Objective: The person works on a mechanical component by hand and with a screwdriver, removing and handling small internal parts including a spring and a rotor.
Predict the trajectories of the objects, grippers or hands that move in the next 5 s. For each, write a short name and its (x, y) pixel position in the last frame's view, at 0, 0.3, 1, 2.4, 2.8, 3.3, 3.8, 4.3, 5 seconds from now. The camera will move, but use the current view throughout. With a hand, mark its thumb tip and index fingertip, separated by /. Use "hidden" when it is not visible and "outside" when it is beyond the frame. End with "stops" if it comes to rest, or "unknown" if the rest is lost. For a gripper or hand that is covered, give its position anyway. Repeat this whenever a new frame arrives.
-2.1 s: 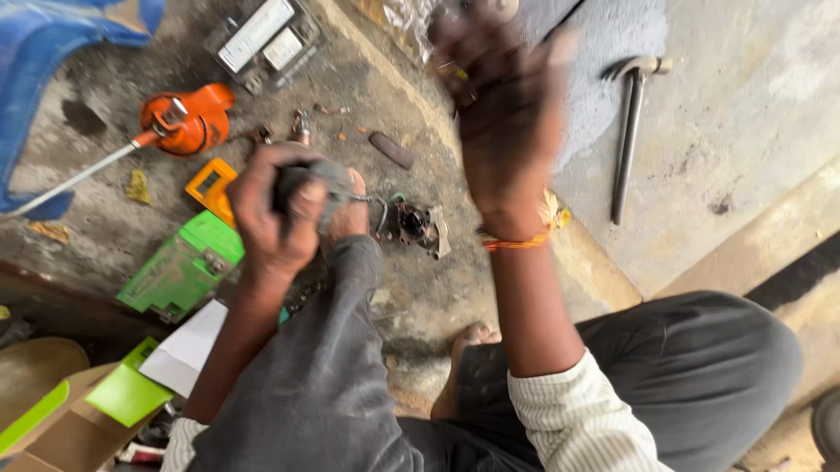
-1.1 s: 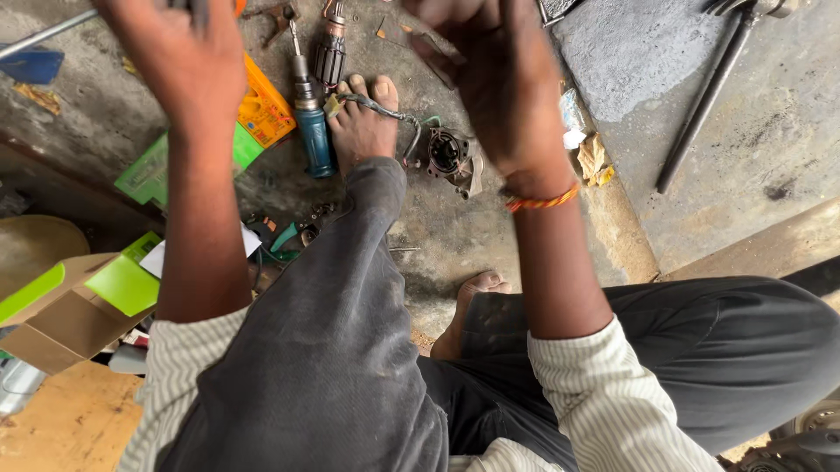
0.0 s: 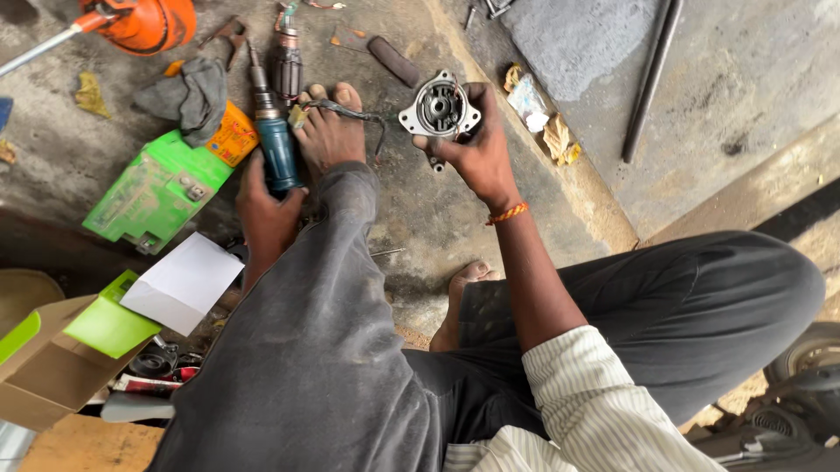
blue-handled impact screwdriver: (273, 138) (274, 132) (226, 158) (326, 122) (347, 92) (349, 37) (311, 35) (316, 41) (306, 44)
metal starter motor housing with cable: (441, 110) (426, 91) (420, 75) (410, 75) (416, 76) (415, 83) (401, 97) (403, 98) (403, 113)
black ring-shaped brush holder: (441, 105) (431, 88) (417, 74) (415, 69) (424, 69) (421, 78) (404, 92) (407, 91) (403, 109)
left hand: (305, 184)/(257, 143) (298, 188)/(250, 130) (234, 214)/(150, 174) (307, 179)/(246, 126) (347, 138)/(266, 56) (348, 81)/outside (349, 65)/outside (337, 113)/outside (330, 89)/outside
right hand: (418, 138)/(453, 95) (408, 127)/(449, 76) (408, 112)/(451, 39) (390, 106)/(433, 51) (400, 113)/(438, 67) (401, 119)/(438, 72) (390, 136)/(424, 88) (394, 136)/(429, 89) (392, 145)/(426, 96)

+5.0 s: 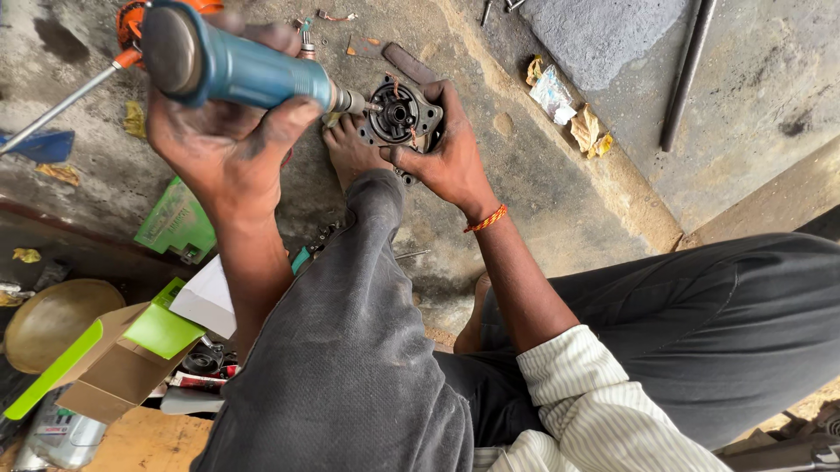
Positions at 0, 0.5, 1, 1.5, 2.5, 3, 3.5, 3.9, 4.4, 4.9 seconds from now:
blue-handled impact screwdriver: (256, 73) (248, 84) (242, 108) (231, 104) (345, 92) (342, 88) (325, 79) (312, 72) (327, 76) (322, 71)
metal starter motor housing with cable: (402, 117) (396, 118) (402, 107) (398, 106) (388, 98) (380, 101) (382, 98) (385, 101) stops
black ring-shaped brush holder: (395, 114) (390, 115) (397, 105) (392, 103) hidden hidden (367, 100) (369, 100) (376, 105) (378, 102)
left hand: (298, 107)/(214, 15) (297, 118)/(198, 14) (310, 121)/(226, 29) (272, 80)/(212, 66) (364, 90)/(332, 72) (362, 95)/(331, 76) (352, 89)/(324, 67) (358, 98)/(321, 58) (365, 102)/(322, 48) (359, 99)/(320, 56)
right hand: (385, 151)/(418, 99) (383, 152)/(418, 99) (389, 143)/(419, 94) (383, 146)/(413, 95) (358, 129)/(402, 86) (360, 129)/(399, 85) (369, 133)/(402, 85) (361, 133)/(400, 85) (366, 134)/(404, 89) (372, 133)/(406, 91)

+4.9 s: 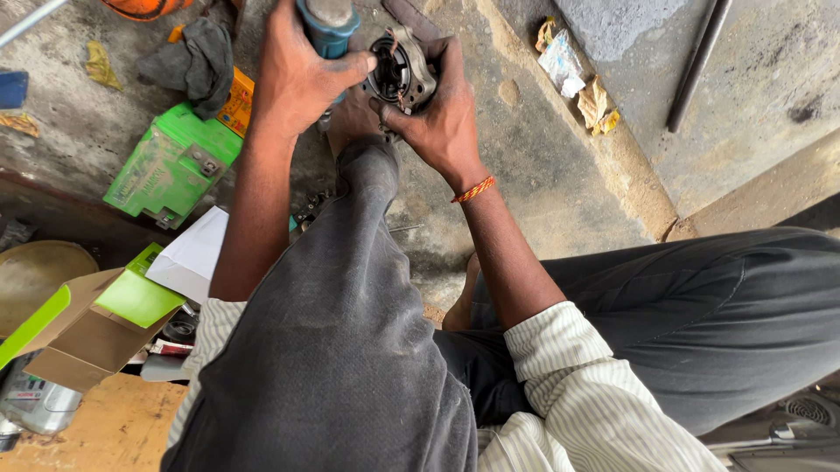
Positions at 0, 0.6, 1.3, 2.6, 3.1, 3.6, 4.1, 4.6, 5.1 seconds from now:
blue-handled impact screwdriver: (329, 29) (202, 120) (226, 93) (235, 88) (239, 70) (305, 40) (316, 85) (317, 34) (309, 102)
metal starter motor housing with cable: (403, 69) (403, 85) (390, 81) (386, 82) (388, 90) (405, 84) stops
black ring-shaped brush holder: (388, 69) (398, 81) (381, 77) (375, 74) (378, 85) (396, 78) (394, 74) (397, 78) (393, 72)
left hand: (367, 64)/(329, 11) (243, 111)/(202, 88) (240, 83)/(205, 45) (261, 81)/(235, 58) (318, 113)/(307, 49) (375, 101)/outside (409, 126)/outside (347, 96)/outside (376, 148)/(291, 12)
right hand: (379, 104)/(420, 60) (387, 129)/(407, 58) (363, 128)/(397, 60) (365, 128)/(394, 55) (362, 136)/(392, 67) (376, 121)/(417, 60) (367, 128)/(415, 61) (383, 125)/(414, 59) (384, 120)/(421, 55)

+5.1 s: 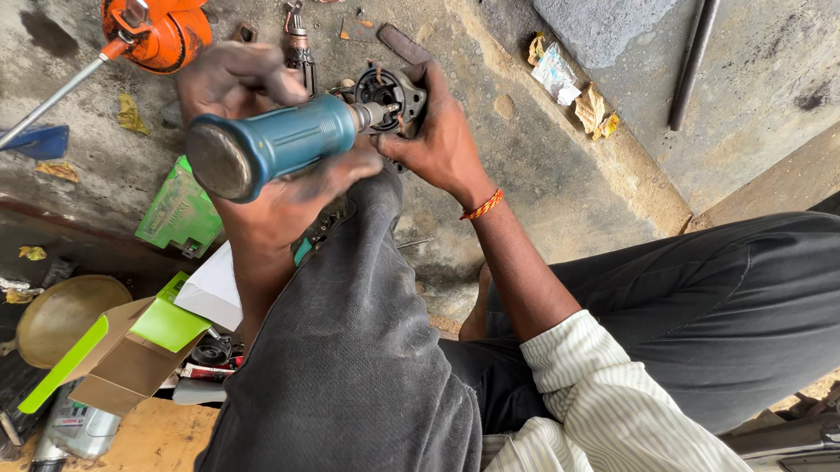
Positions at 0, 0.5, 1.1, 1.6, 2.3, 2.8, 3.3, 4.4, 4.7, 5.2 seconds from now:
blue-handled impact screwdriver: (289, 138) (269, 103) (260, 108) (257, 131) (256, 138) (189, 167) (329, 113) (286, 139) (273, 146) (236, 166)
metal starter motor housing with cable: (392, 101) (386, 99) (383, 100) (380, 104) (378, 114) (382, 102) (380, 99) (418, 69) (304, 135) (348, 100)
black ring-shaped brush holder: (381, 97) (375, 95) (373, 97) (371, 100) (370, 111) (376, 97) (368, 99) (399, 71) (382, 68) (353, 63)
left hand: (354, 172)/(266, 63) (300, 164)/(216, 60) (306, 178)/(207, 60) (347, 168)/(210, 71) (314, 144)/(220, 94) (241, 136)/(172, 120) (372, 116)/(335, 101) (310, 123)/(269, 94) (264, 115)/(285, 65) (312, 108)/(296, 68)
right hand: (376, 142)/(406, 79) (370, 142)/(404, 79) (373, 143)/(401, 77) (369, 149)/(395, 81) (365, 151)/(395, 79) (375, 138)/(404, 79) (350, 139)/(387, 77) (394, 103)/(421, 39) (351, 164)/(356, 69) (342, 148)/(359, 66)

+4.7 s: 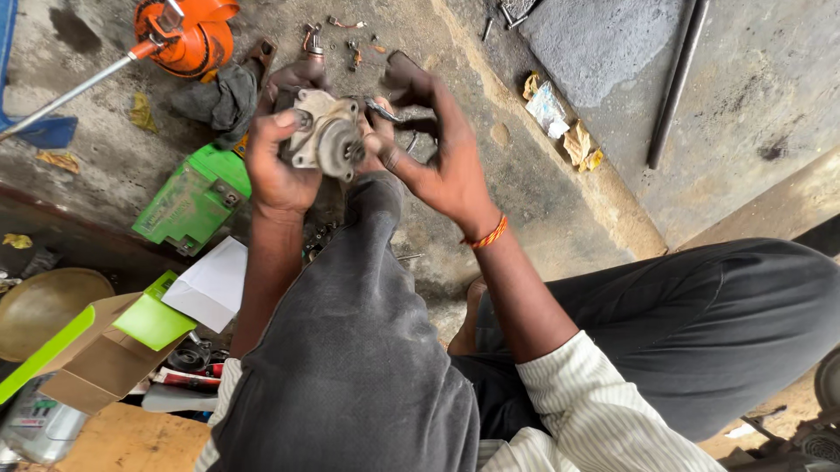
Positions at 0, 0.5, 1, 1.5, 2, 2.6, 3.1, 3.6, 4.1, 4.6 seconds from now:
metal starter motor housing with cable: (328, 135) (370, 106) (362, 97) (375, 115) (430, 105) (447, 138) (441, 137) (433, 135) (419, 132) (419, 132)
black ring-shaped brush holder: (402, 83) (376, 74) (347, 65) (365, 90) (284, 54) (308, 81) (354, 99) (352, 117) (360, 114) (361, 116)
left hand: (289, 113)/(314, 68) (340, 111)/(326, 73) (348, 109)/(323, 72) (355, 106)/(355, 100) (264, 72)/(273, 65) (277, 90)/(298, 85) (338, 119)/(348, 112) (381, 143)/(330, 88) (379, 134)/(330, 84) (381, 144)/(333, 86)
right hand: (364, 168)/(380, 80) (358, 152)/(380, 78) (358, 143)/(378, 54) (377, 172)/(394, 61) (432, 118)/(424, 60) (425, 158)/(473, 110) (347, 138)/(351, 64) (412, 95)/(352, 79) (389, 112)/(372, 82) (391, 112)/(376, 103)

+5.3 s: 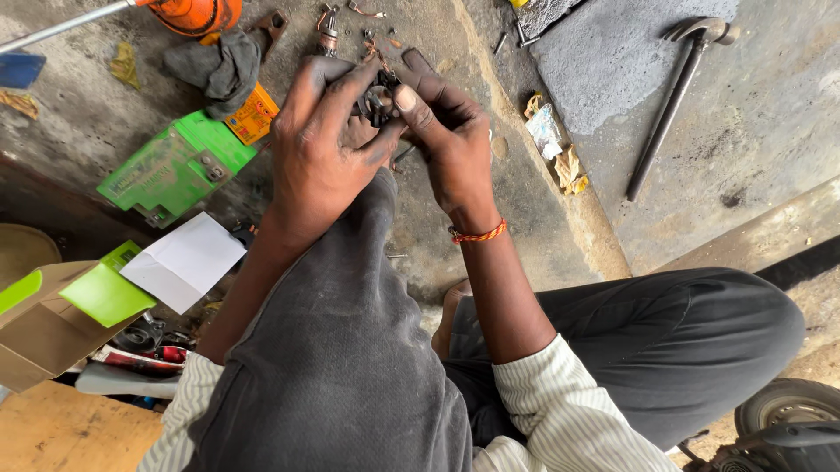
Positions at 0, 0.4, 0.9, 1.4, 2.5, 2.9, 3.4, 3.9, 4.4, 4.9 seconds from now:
black ring-shaped brush holder: (382, 101) (347, 110) (327, 112) (316, 117) (382, 119) (366, 93) (362, 114) (380, 113) (385, 115) (384, 120)
small motor rotor: (327, 43) (327, 43) (327, 43) (309, 59) (292, 72) stops
carbon brush with copper lead: (378, 58) hidden hidden hidden (363, 26) stops
thin metal pin: hidden hidden hidden hidden hidden hidden (414, 70) (401, 94) hidden hidden
left hand: (397, 126)/(371, 65) (375, 123)/(337, 65) (355, 127)/(315, 76) (351, 126)/(310, 76) (405, 149)/(376, 66) (392, 127)/(338, 58) (389, 147)/(353, 75) (399, 136)/(366, 76) (398, 142)/(371, 81) (402, 140)/(373, 82)
right hand: (404, 95)/(404, 64) (473, 29)/(478, 24) (351, 9)/(364, 10) (358, 21)/(360, 20) (395, 105)/(406, 94) (382, 103)/(384, 73) (433, 74)/(435, 71) (413, 100)/(428, 95) (407, 106)/(415, 94) (411, 107)/(407, 88)

